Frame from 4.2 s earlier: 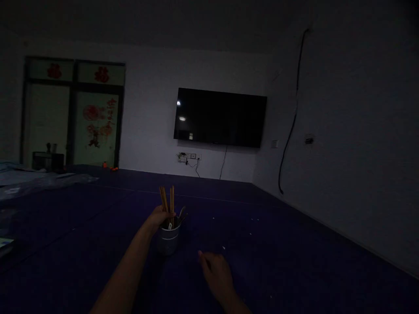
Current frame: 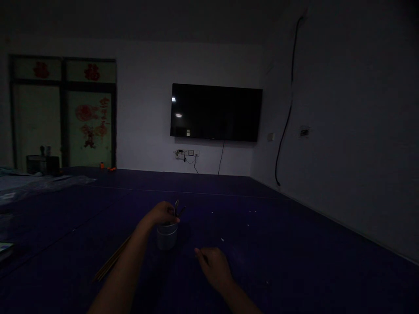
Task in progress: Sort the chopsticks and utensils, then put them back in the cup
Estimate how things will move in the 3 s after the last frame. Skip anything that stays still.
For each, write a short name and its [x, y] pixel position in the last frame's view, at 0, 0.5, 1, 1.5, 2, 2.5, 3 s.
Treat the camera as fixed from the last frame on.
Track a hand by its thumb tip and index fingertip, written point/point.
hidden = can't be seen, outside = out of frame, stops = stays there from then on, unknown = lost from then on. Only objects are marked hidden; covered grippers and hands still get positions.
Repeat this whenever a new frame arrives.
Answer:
left hand: [178, 222]/[176, 219] [181, 220]/[178, 216] [179, 217]/[177, 216] [175, 215]/[178, 214] stops

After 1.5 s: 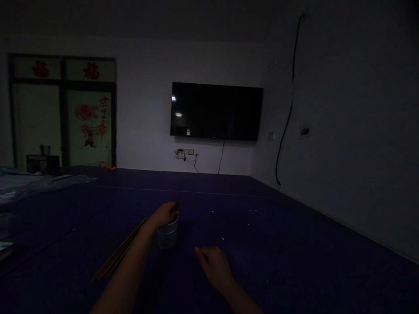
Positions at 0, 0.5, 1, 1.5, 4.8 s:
bunch of white and metal spoons: [172, 218] [171, 218] [171, 219] [170, 218] [137, 245]
left hand: [175, 214]/[178, 213] [173, 215]/[174, 214] [172, 218]/[173, 216] [175, 217]/[171, 219] [128, 229]/[126, 227]

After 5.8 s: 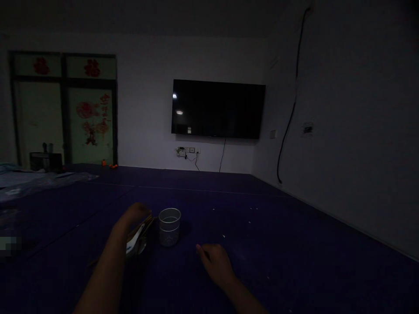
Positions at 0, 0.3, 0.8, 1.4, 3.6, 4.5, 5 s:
bundle of wooden chopsticks: [117, 247] [115, 250] [115, 250] [115, 250] [121, 240] [121, 240] [118, 238]
metal cup: [170, 227] [170, 227] [161, 216] stops
left hand: [152, 212]/[149, 215] [169, 226]/[173, 207] [164, 217]/[166, 203] unknown
right hand: [197, 245]/[201, 264] [197, 245]/[200, 263] [196, 245]/[199, 263] [202, 240]/[206, 258] [218, 248]/[227, 268] stops

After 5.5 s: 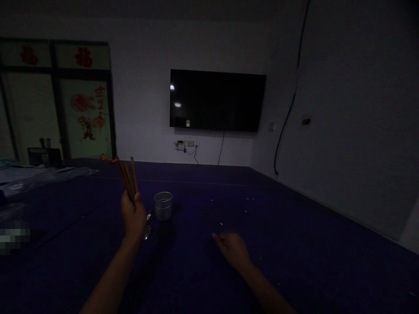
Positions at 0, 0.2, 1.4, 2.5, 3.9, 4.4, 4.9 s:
bundle of wooden chopsticks: [132, 194] [186, 226] [198, 248] stops
left hand: [139, 193]/[138, 190] [191, 213]/[189, 216] [205, 239]/[207, 229] [197, 238]/[199, 224] [198, 243]/[202, 232] [199, 242]/[199, 231] [195, 240]/[196, 230]
right hand: [214, 234]/[220, 249] [211, 224]/[209, 236] [197, 238]/[197, 240] [204, 248]/[198, 247] [204, 245]/[197, 250] stops

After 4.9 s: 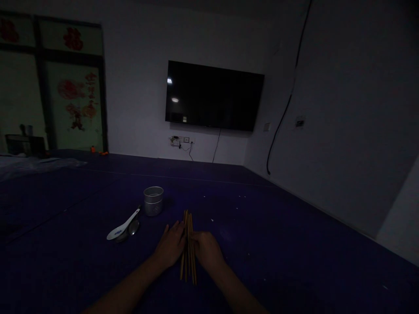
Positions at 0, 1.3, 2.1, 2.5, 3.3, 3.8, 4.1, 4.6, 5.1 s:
left hand: [185, 236]/[187, 226] [186, 236]/[189, 225] [186, 239]/[190, 227] [185, 239]/[190, 226] [191, 239]/[190, 228] [193, 241]/[191, 228] [193, 241]/[190, 228] [191, 239]/[190, 227] [190, 238]/[189, 227]
right hand: [193, 241]/[185, 247] [191, 242]/[180, 239] [191, 244]/[180, 246] [192, 245]/[180, 247] [194, 240]/[184, 234] [194, 240]/[185, 231] stops

